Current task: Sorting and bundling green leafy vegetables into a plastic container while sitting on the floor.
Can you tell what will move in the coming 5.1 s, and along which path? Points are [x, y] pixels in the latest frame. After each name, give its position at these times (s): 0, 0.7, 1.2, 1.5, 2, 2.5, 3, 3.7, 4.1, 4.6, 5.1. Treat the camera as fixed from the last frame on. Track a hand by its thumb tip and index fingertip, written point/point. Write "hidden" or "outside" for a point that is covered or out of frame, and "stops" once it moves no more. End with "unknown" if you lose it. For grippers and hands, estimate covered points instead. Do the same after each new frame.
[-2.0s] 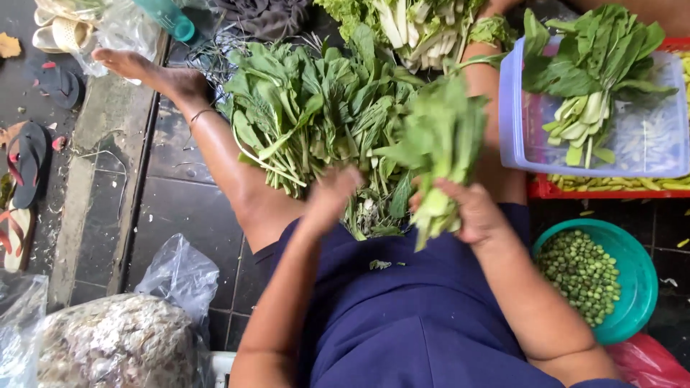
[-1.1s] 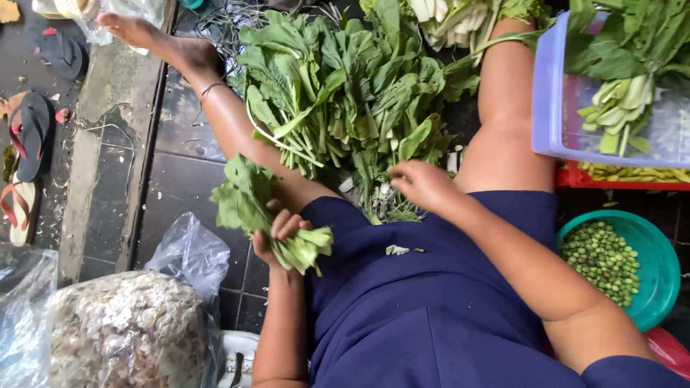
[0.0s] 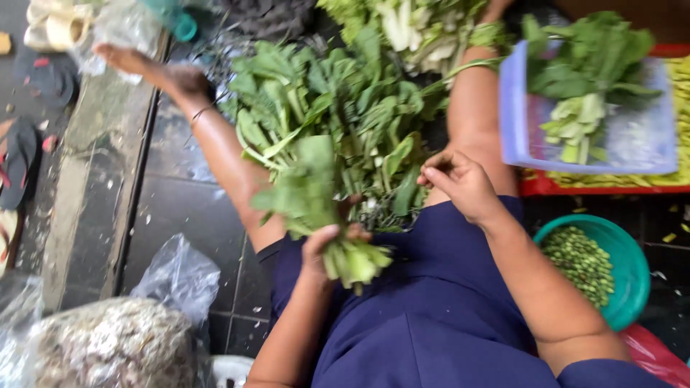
bunch of leafy greens: [323, 216] [492, 214] [497, 216] [497, 216] [498, 216] [502, 217] [501, 220] [510, 220] [500, 219] [507, 220] [502, 216]
left hand: [340, 228]/[345, 195] [479, 281]/[444, 235] [460, 263]/[470, 229] [449, 234]/[452, 220] [458, 231]/[444, 235] [500, 245]/[507, 235] [505, 232]/[502, 230] [527, 257]/[518, 246] [491, 234]/[483, 231] [516, 237]/[509, 221] [514, 241]/[508, 237]
right hand: [425, 171]/[425, 164] [515, 235]/[514, 233] [493, 240]/[492, 238] [490, 238]/[489, 235] [495, 240]/[494, 237] [509, 237]/[508, 235] [519, 239]/[522, 234] [516, 226]/[508, 221] [526, 221]/[531, 217] [527, 244]/[532, 238] [519, 229]/[519, 228]

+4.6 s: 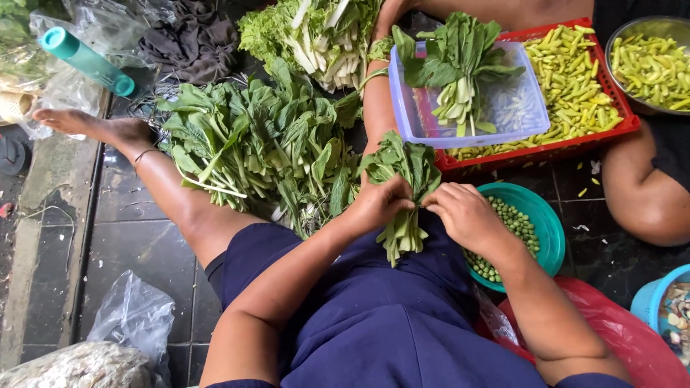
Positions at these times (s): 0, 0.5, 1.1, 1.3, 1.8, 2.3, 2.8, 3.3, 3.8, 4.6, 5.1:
bunch of leafy greens: [404, 192] [402, 190] [401, 192] [399, 189] [400, 187] [401, 187] [401, 192] [393, 152] [421, 116] [463, 59] [463, 59]
left hand: [415, 205]/[406, 193] [417, 211]/[412, 208] [405, 209]/[409, 185] [403, 203]/[414, 169] [406, 194]/[421, 173] [401, 198]/[418, 185] [379, 223]/[375, 191] [387, 216]/[371, 168] [243, 160]/[205, 136] [271, 165]/[240, 134] [301, 154]/[279, 145]
right hand: [425, 209]/[429, 204] [420, 199]/[421, 198] [419, 223]/[424, 216] [413, 191]/[414, 188] [414, 192]/[415, 194] [411, 195]/[421, 195] [424, 187]/[441, 184] [393, 188]/[397, 164] unknown

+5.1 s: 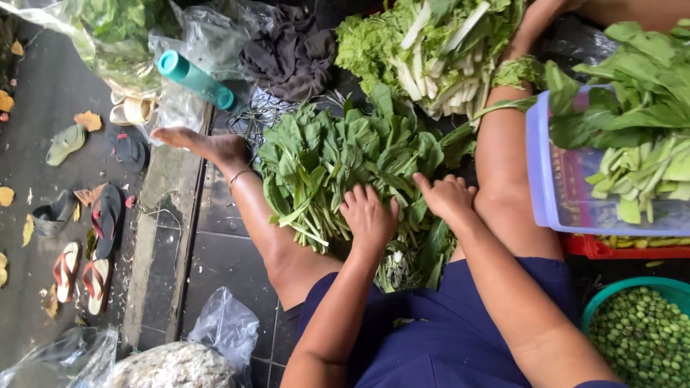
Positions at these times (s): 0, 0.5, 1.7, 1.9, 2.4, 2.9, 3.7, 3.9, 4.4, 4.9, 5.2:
small bunch of leafy greens: hidden hidden hidden hidden [410, 153] [432, 142] [430, 144] [430, 144] [430, 144] [430, 144] [439, 144]
left hand: [396, 204]/[372, 191] [418, 210]/[392, 194] [382, 202]/[360, 167] [375, 205]/[352, 164] [375, 211]/[361, 179] [406, 213]/[408, 209] [417, 219]/[404, 204] [422, 228]/[406, 207] [392, 234]/[397, 223] [389, 249]/[378, 232] [423, 231]/[426, 217]
right hand: [413, 172]/[435, 190] [408, 164]/[428, 187] [390, 186]/[426, 167] [385, 194]/[424, 166] [397, 189]/[431, 158] [433, 170]/[445, 160] [432, 166]/[441, 159] [396, 195]/[408, 182] [461, 159]/[452, 159] [428, 188]/[455, 162] [425, 190]/[453, 166]

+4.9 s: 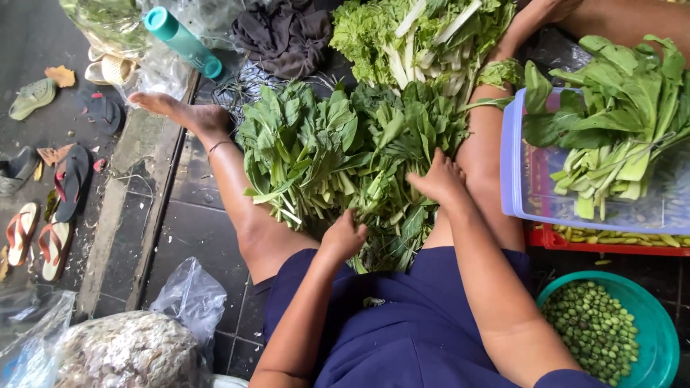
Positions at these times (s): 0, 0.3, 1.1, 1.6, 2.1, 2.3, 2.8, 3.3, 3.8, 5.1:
small bunch of leafy greens: [423, 131] [425, 132] [453, 116] [464, 115] [450, 130] [426, 159] [423, 182] [423, 189] [418, 193] [367, 251]
pale green leafy sprig: hidden hidden [374, 175] [329, 109] [359, 125] stops
left hand: [367, 227]/[357, 211] [401, 212]/[406, 198] [376, 212]/[368, 207] [323, 168]/[318, 145] [403, 176]/[423, 186] [380, 161]/[416, 162] [402, 212]/[392, 189] [390, 208]/[378, 214] [404, 224]/[405, 224] [394, 282]/[400, 253]
right hand: [410, 172]/[438, 151] [407, 175]/[436, 155] [445, 145]/[446, 142] [462, 142]/[466, 133] [453, 157]/[441, 145] [425, 195]/[432, 183] [413, 221]/[420, 194] [411, 234]/[430, 211] [405, 213]/[414, 201] [460, 170]/[461, 165]

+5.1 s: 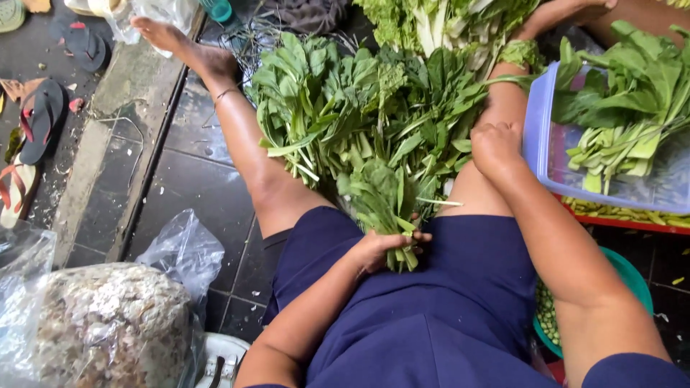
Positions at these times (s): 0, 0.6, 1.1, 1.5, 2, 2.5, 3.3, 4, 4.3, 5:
small bunch of leafy greens: [385, 210] [379, 209] [379, 206] [375, 200] [358, 198] [344, 191] [320, 192] [434, 208] [491, 220] [464, 217]
thin tying string: hidden hidden hidden hidden hidden hidden hidden [469, 217] [510, 247] [501, 255]
left hand: [414, 240]/[417, 215] [403, 224]/[411, 220] [385, 211]/[405, 196] [390, 211]/[400, 208] [373, 205]/[383, 191] [363, 208]/[369, 201] [335, 196]/[335, 207] [452, 234]/[458, 235] [533, 257]/[505, 241] [445, 223]/[433, 219]
right hand: [477, 142]/[478, 139] [403, 208]/[403, 186] [408, 226]/[406, 211] [419, 216]/[411, 212] [430, 213]/[418, 197] [388, 185]/[389, 186] [402, 205]/[407, 201] [470, 220]/[472, 213] [511, 247]/[509, 242] [521, 247]/[519, 244]

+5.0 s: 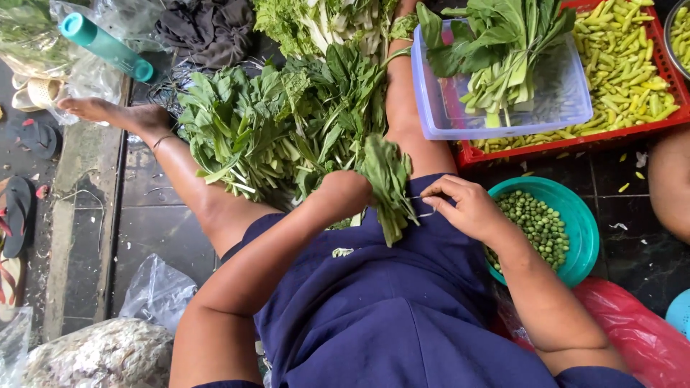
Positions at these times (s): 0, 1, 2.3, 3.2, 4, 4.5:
small bunch of leafy greens: [388, 189] [422, 189] [415, 194] [419, 193] [420, 188] [423, 186]
thin tying string: [422, 212] [424, 196] [421, 188] [425, 193] stops
left hand: [372, 199]/[362, 199] [407, 192]/[406, 199] [414, 192]/[410, 185] [424, 198]/[416, 195] [423, 200]/[420, 204] [422, 197]/[427, 199]
right hand: [426, 198]/[424, 196] [444, 204]/[440, 196] [439, 192]/[429, 192] [428, 189]/[426, 190] [433, 184]/[429, 182] [434, 189]/[436, 188]

